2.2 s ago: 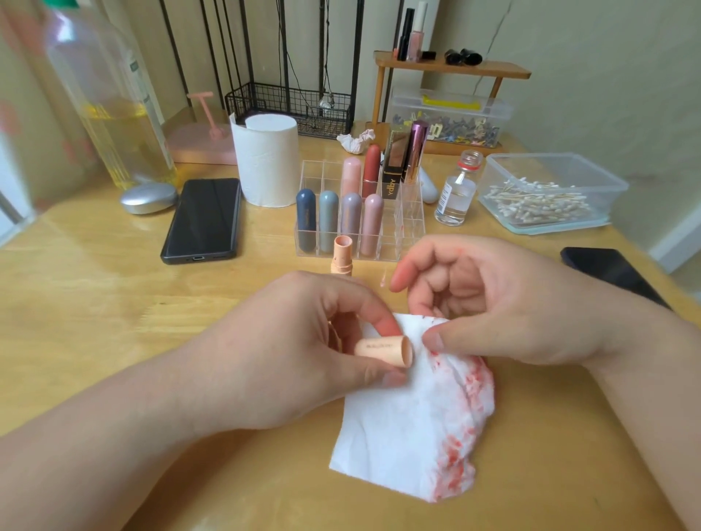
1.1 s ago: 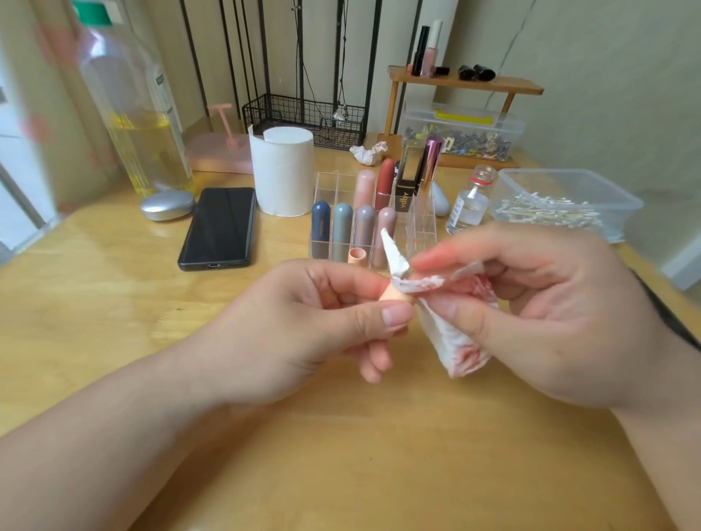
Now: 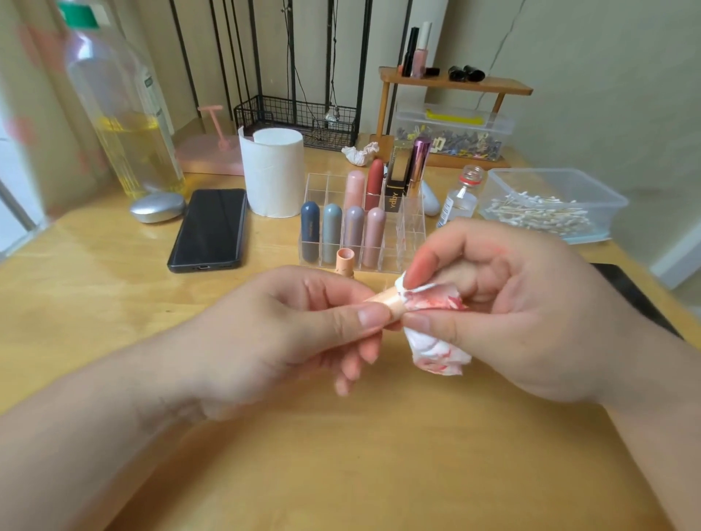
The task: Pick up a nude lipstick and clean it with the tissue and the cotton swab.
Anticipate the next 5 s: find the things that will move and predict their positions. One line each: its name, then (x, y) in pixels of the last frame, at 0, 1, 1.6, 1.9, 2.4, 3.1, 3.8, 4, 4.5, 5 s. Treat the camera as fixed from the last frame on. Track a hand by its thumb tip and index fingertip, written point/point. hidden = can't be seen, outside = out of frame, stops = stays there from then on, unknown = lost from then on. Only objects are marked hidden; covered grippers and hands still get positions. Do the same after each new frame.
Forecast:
nude lipstick cap: (388, 302) (373, 288) (374, 293) (372, 291) (368, 286) (363, 298) (304, 267) (300, 267) (287, 290) hidden
nude lipstick tube with red tip: (345, 263) (345, 263) (345, 263) (345, 263) (345, 263) (345, 263) (345, 263) (345, 263) (345, 263) (335, 274)
red-stained white tissue: (435, 332) (425, 343) (430, 349) (415, 342) (422, 335) (417, 338) (450, 293) (449, 296) (443, 299) (443, 300)
left hand: (378, 315)/(382, 346) (403, 302)/(363, 317) (397, 309)/(361, 324) (386, 281)/(352, 344) (386, 295)/(351, 293) (386, 301)/(386, 309) (319, 268)/(307, 247) (315, 270)/(311, 257) (286, 282)/(309, 281) (360, 299)/(343, 226)
right hand: (400, 322)/(410, 284) (413, 297)/(433, 277) (411, 308)/(421, 281) (404, 302)/(417, 287) (414, 295)/(430, 269) (407, 307)/(425, 286) (441, 266)/(430, 249) (433, 270)/(423, 248) (427, 272)/(422, 249) (425, 273)/(426, 251)

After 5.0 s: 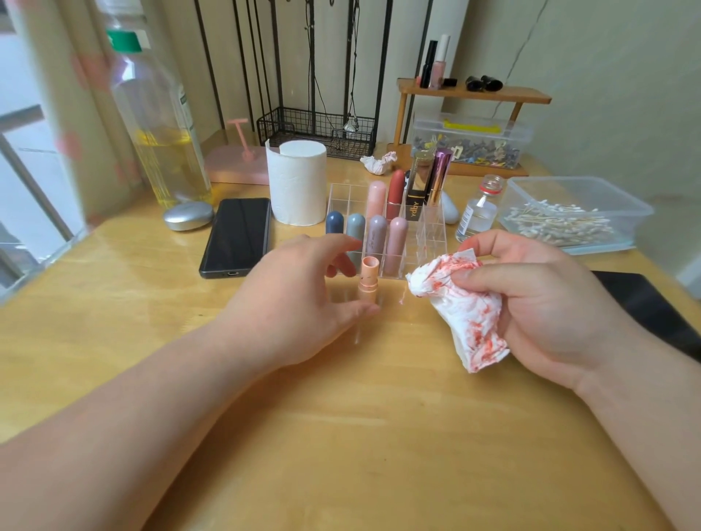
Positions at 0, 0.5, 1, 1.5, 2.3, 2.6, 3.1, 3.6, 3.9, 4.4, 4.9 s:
nude lipstick tube with red tip: (368, 282) (368, 246) (397, 254) (427, 272) (439, 286) (419, 283) (434, 302) (428, 285) (412, 284) (421, 287) (415, 283)
red-stained white tissue: (467, 308) (467, 292) (449, 292) (480, 331) (444, 326) (438, 329) (451, 352) (446, 335) (429, 329) (429, 326) (435, 318)
left hand: (385, 306)/(368, 235) (377, 266)/(350, 170) (423, 312)/(383, 291) (423, 311)/(434, 291) (440, 334)/(446, 351) (447, 343)/(401, 327) (435, 352)/(440, 374) (437, 340)/(434, 343) (437, 342)/(408, 333) (440, 346)/(415, 333) (430, 351)/(403, 334)
right hand: (449, 281)/(449, 260) (458, 265)/(464, 246) (486, 240)/(447, 238) (479, 290)/(411, 255) (439, 303)/(417, 300) (411, 298)/(408, 297) (436, 316)/(418, 332) (440, 296)/(414, 300) (421, 299)/(413, 308) (423, 302)/(409, 310) (464, 281)/(419, 283)

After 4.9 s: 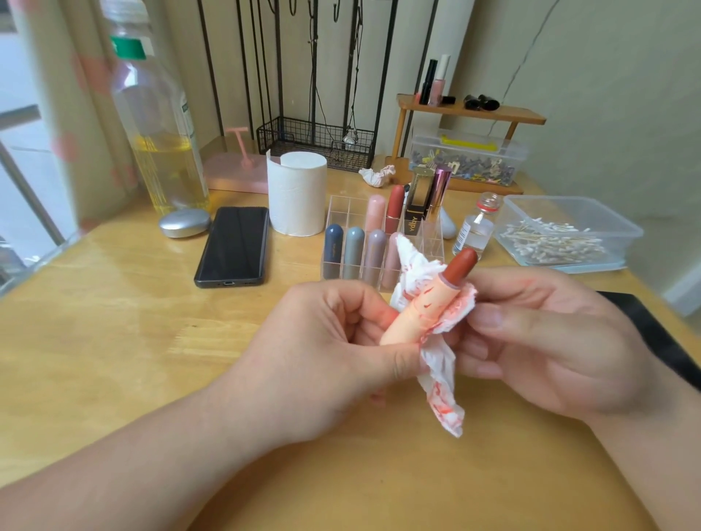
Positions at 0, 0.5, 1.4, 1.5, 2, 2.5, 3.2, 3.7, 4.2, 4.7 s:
nude lipstick tube with red tip: (424, 309) (442, 334) (451, 334) (445, 329) (447, 316) (428, 297) (417, 320) (422, 316) (423, 286) (438, 297)
red-stained white tissue: (438, 339) (460, 358) (459, 361) (450, 353) (442, 337) (443, 326) (433, 335) (439, 340) (441, 315) (450, 316)
left hand: (431, 371)/(404, 353) (441, 372)/(458, 390) (448, 376)/(459, 385) (446, 378)/(445, 360) (445, 348)/(440, 364) (435, 339)/(436, 350) (443, 360)/(412, 339) (443, 358)/(408, 334) (425, 314)/(433, 322) (441, 334)/(450, 338)
right hand: (468, 303)/(422, 303) (449, 336)/(435, 329) (456, 349)/(450, 338) (450, 343)/(447, 336) (452, 337)/(449, 335) (460, 303)/(432, 313) (423, 331)/(421, 325) (444, 317)/(439, 343) (440, 322)/(422, 319) (466, 319)/(431, 306)

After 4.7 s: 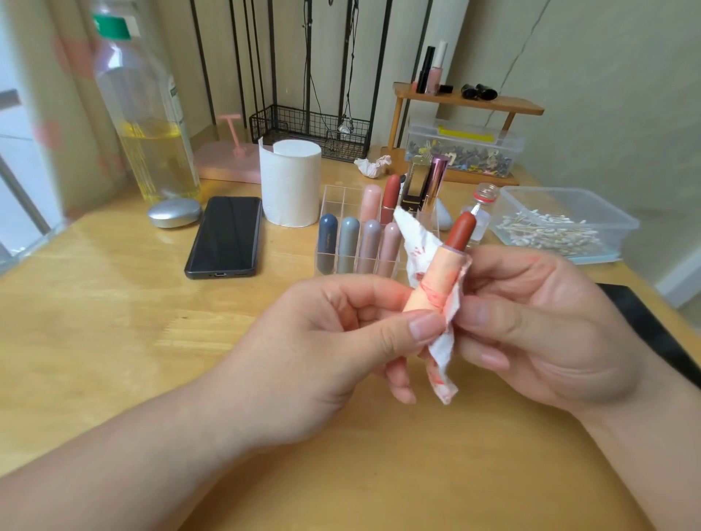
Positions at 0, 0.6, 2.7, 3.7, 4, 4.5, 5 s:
nude lipstick tube with red tip: (434, 287) (448, 305) (451, 301) (436, 297) (452, 300) (445, 300) (441, 295)
red-stained white tissue: (447, 307) (458, 327) (449, 333) (427, 310) (439, 282) (431, 316) (436, 310)
left hand: (437, 324)/(446, 329) (427, 324)/(451, 357) (424, 315)/(409, 350) (436, 332)/(403, 337) (423, 309)/(433, 362) (416, 338)/(402, 326) (414, 334)/(409, 309)
right hand: (463, 309)/(427, 296) (477, 296)/(446, 301) (468, 318)/(456, 310) (453, 319)/(438, 311) (465, 311)/(444, 308) (440, 335)/(452, 308) (453, 306)/(463, 303)

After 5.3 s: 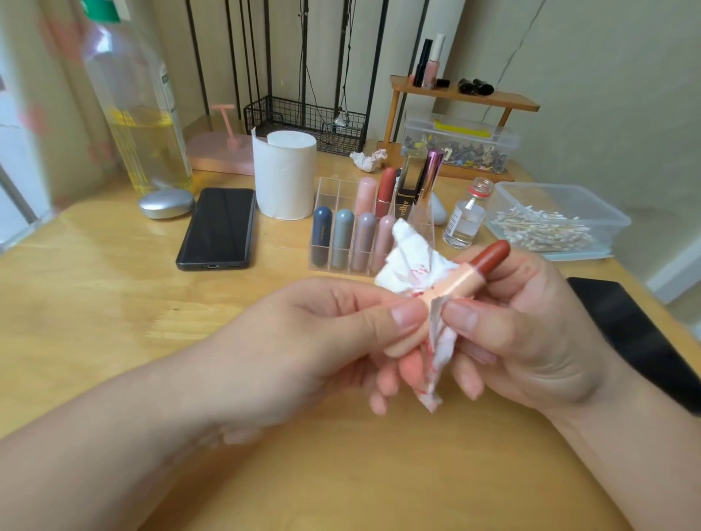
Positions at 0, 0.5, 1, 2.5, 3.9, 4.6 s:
nude lipstick tube with red tip: (440, 299) (424, 277) (431, 282) (413, 269) (419, 269) (424, 276)
red-stained white tissue: (432, 304) (433, 297) (448, 297) (438, 282) (436, 305) (442, 371)
left hand: (412, 309)/(414, 363) (408, 291)/(411, 340) (426, 290)/(437, 314) (398, 274)/(435, 318) (406, 282)/(406, 340) (415, 320)/(419, 306)
right hand: (434, 313)/(437, 305) (454, 275)/(439, 276) (480, 272)/(468, 273) (467, 303)/(434, 300) (428, 286)/(417, 260) (439, 285)/(396, 266)

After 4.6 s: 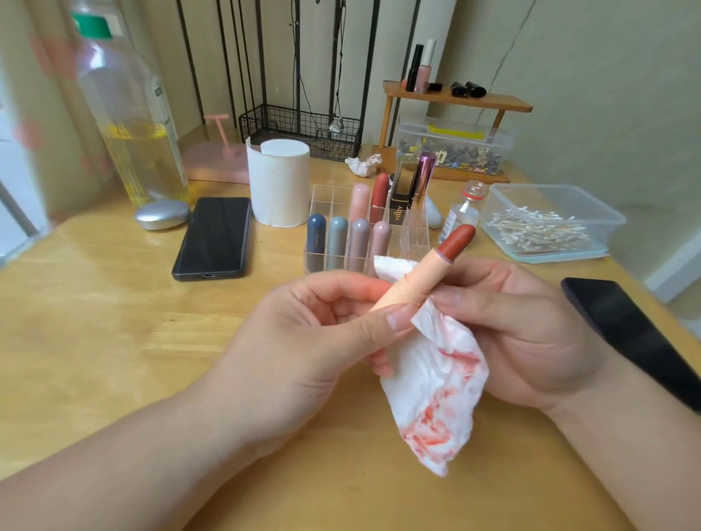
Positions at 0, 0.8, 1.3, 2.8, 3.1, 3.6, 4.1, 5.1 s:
nude lipstick cap: (291, 303) (291, 303) (291, 303) (291, 303) (291, 303) (291, 303) (332, 301) (454, 292)
nude lipstick tube with red tip: (415, 282) (367, 237) (389, 268) (371, 273) (363, 241) (295, 205) (288, 188) (386, 286)
red-stained white tissue: (434, 378) (433, 362) (416, 367) (428, 381) (400, 431) (393, 441) stops
left hand: (406, 327)/(411, 313) (384, 267)/(376, 273) (387, 299)/(387, 287) (403, 302)/(382, 295) (382, 269)/(378, 275) (305, 214)/(308, 219) (282, 202)/(306, 216) (405, 312)/(401, 296)
right hand: (430, 292)/(388, 273) (445, 288)/(411, 266) (433, 299)/(395, 289) (424, 311)/(418, 299) (409, 360)/(425, 359) (347, 330)/(362, 316) (281, 308)/(307, 320) (376, 277)/(397, 280)

